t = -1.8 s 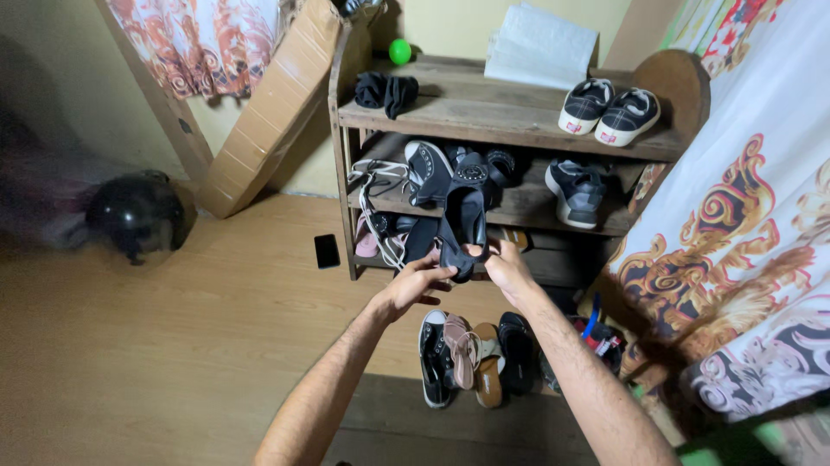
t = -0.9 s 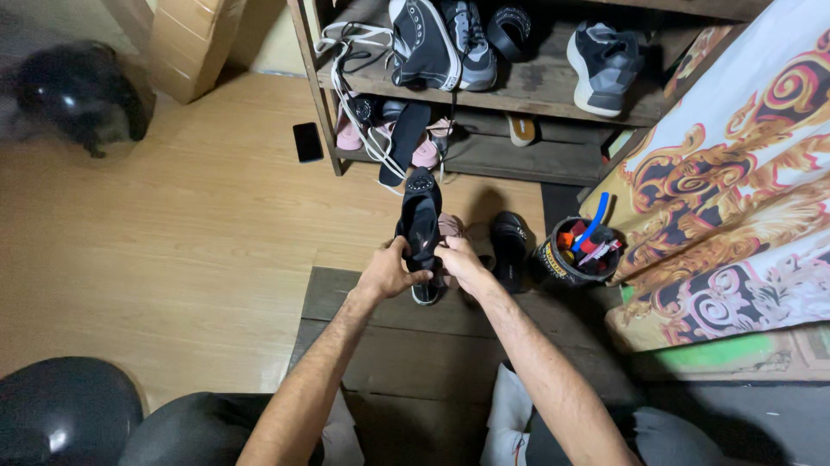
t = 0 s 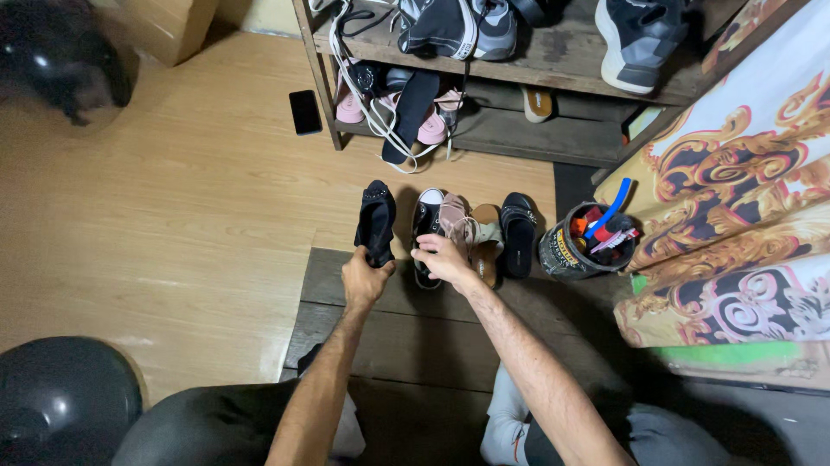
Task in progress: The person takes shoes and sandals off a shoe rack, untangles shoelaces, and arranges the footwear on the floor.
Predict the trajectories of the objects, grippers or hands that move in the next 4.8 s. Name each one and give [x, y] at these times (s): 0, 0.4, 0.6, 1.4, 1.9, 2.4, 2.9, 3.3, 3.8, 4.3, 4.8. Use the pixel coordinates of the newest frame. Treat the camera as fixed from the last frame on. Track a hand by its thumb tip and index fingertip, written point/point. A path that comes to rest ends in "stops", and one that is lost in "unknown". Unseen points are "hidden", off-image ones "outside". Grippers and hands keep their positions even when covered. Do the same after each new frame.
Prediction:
black flat shoe: [376, 223] [372, 230] [378, 228] [392, 224] stops
white shoelace: [357, 91] [357, 91] [357, 91] [357, 91] [357, 91] [357, 91] [357, 91] [357, 91] [302, 18] [309, 16] outside
white shoelace: [344, 45] [344, 45] [344, 45] [344, 45] [344, 45] [344, 45] [344, 45] [344, 45] outside outside outside
left hand: [394, 263]/[372, 257] [392, 266]/[372, 262] [395, 265]/[375, 259] [405, 261]/[388, 249] [407, 270]/[395, 257] [405, 245]/[396, 230] [387, 159]/[380, 141] [378, 118]/[370, 116] [341, 111]/[336, 114] [340, 113]/[333, 116] [338, 100]/[331, 100]
right hand: [415, 252]/[419, 239] [421, 254]/[425, 242] [420, 256]/[425, 244] [426, 251]/[432, 242] [431, 251]/[437, 241] [436, 222]/[442, 210] [434, 152]/[438, 131] [389, 109]/[388, 87] [337, 90]/[330, 69] [328, 89]/[333, 62] [344, 50]/[340, 42]

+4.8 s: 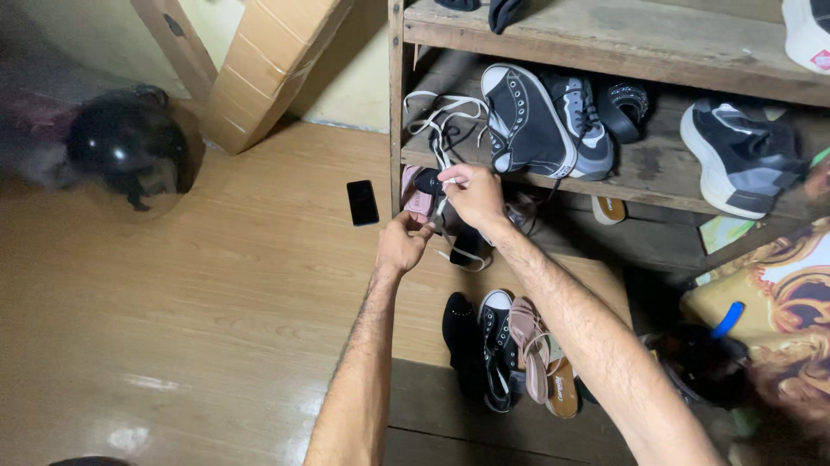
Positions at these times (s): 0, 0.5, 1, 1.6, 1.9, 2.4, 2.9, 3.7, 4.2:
white shoelace: [446, 168] [513, 200] [583, 234] [668, 287] [702, 328] [628, 340] [664, 316] [579, 281] [560, 302]
white shoelace: [441, 136] [482, 161] [508, 204] [549, 238] [555, 302] [532, 341] [506, 333] stops
black insole: [468, 243] [478, 230] [477, 269] [470, 266] stops
left hand: [430, 226]/[421, 224] [493, 236]/[470, 205] [535, 267]/[527, 265] [547, 253]/[526, 230] [589, 282]/[576, 247] [612, 289]/[591, 281] [670, 297]/[655, 292] [448, 258]/[443, 255] [577, 340]/[564, 260]
right hand: [447, 185]/[442, 176] [504, 193]/[503, 176] [574, 202]/[572, 184] [686, 210]/[684, 186] [705, 246]/[699, 223] [648, 291]/[643, 271] [574, 330]/[570, 322] [649, 267]/[632, 277] [599, 289]/[578, 288]

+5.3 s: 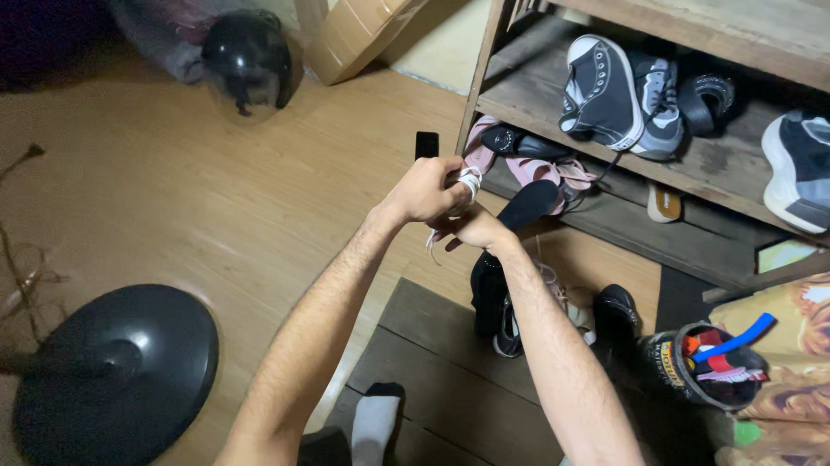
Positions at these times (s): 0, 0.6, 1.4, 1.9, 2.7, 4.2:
white shoelace: [467, 188] [391, 229] [399, 266] stops
white shoelace: [550, 282] [550, 282] [550, 282] [550, 282] [550, 302] [555, 290]
left hand: [464, 188]/[463, 177] [379, 226]/[384, 218] [377, 238]/[379, 224] [421, 234]/[423, 221] [516, 306]/[521, 295] [549, 300]/[547, 267]
right hand: [435, 222]/[432, 221] [392, 239]/[393, 233] [395, 240]/[393, 228] [439, 246]/[437, 236] [570, 296]/[567, 287] [571, 274]/[562, 267]

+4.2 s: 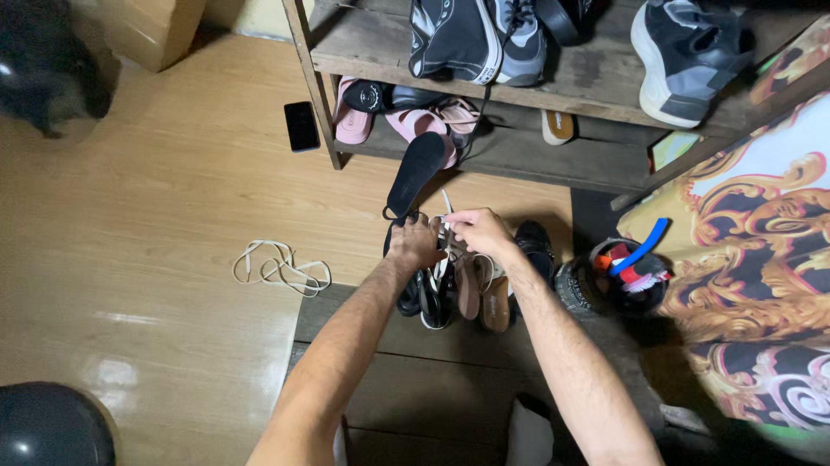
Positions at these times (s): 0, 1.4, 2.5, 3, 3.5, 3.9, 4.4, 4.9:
white shoelace: [449, 243] [500, 150] [459, 174] [446, 157] [447, 199] [435, 187] [369, 164] [282, 169]
left hand: [442, 258]/[433, 223] [452, 182]/[441, 174] [451, 142]/[457, 121] [377, 176]/[372, 165] [455, 254]/[470, 186] [420, 230]/[420, 247] [314, 161]/[329, 173] [211, 126]/[229, 142]
right hand: [455, 225]/[446, 219] [669, 84]/[662, 65] [430, 197]/[429, 212] [485, 155]/[480, 172] [420, 136]/[432, 166] [425, 151]/[445, 145] [390, 191]/[404, 163] [274, 227]/[279, 212]

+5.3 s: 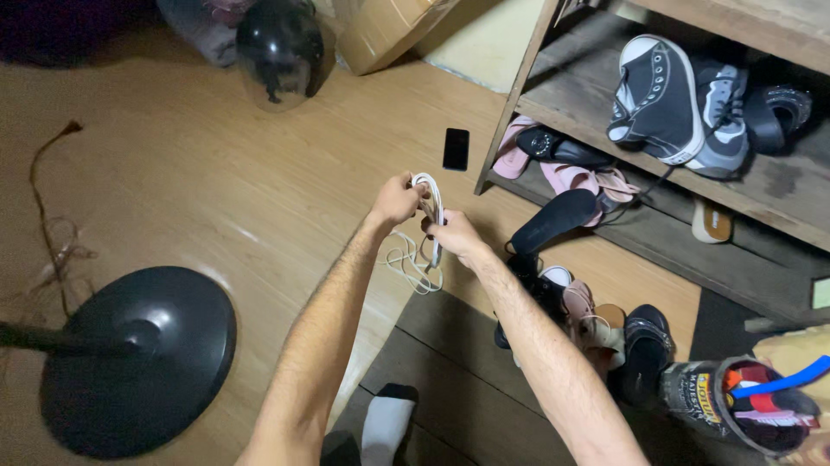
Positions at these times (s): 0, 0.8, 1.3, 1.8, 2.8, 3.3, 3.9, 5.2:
white shoelace: [429, 207] [402, 257] stops
left hand: [423, 184]/[423, 187] [396, 219]/[391, 211] [433, 212]/[430, 200] [510, 222]/[507, 209] [741, 292]/[741, 275] outside outside outside
right hand: [425, 229]/[423, 228] [412, 230]/[415, 221] [444, 219]/[447, 210] [529, 224]/[531, 213] [797, 263]/[793, 249] outside outside outside

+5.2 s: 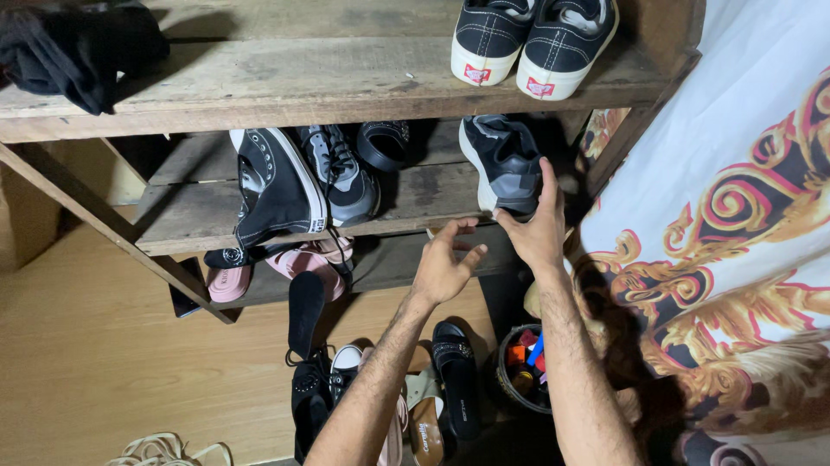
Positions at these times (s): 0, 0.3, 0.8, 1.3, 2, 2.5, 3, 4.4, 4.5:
black and grey sneaker with white sole: [502, 163] [504, 164] [504, 167] [521, 154] [467, 161] [466, 158] [440, 178] [313, 248] [312, 261]
left hand: [485, 250]/[473, 222] [482, 250]/[471, 221] [476, 253]/[469, 230] [484, 244]/[478, 232] [495, 198]/[501, 210] [468, 193]/[511, 200] [372, 218]/[471, 248] [252, 337]/[321, 343] [250, 354]/[319, 346]
right hand: [497, 213]/[546, 159] [488, 209]/[556, 160] [483, 207]/[543, 170] [520, 183]/[563, 172] [534, 196]/[532, 190] [555, 229]/[539, 208] [476, 318]/[498, 226] [309, 327]/[329, 291] [303, 340]/[317, 320]

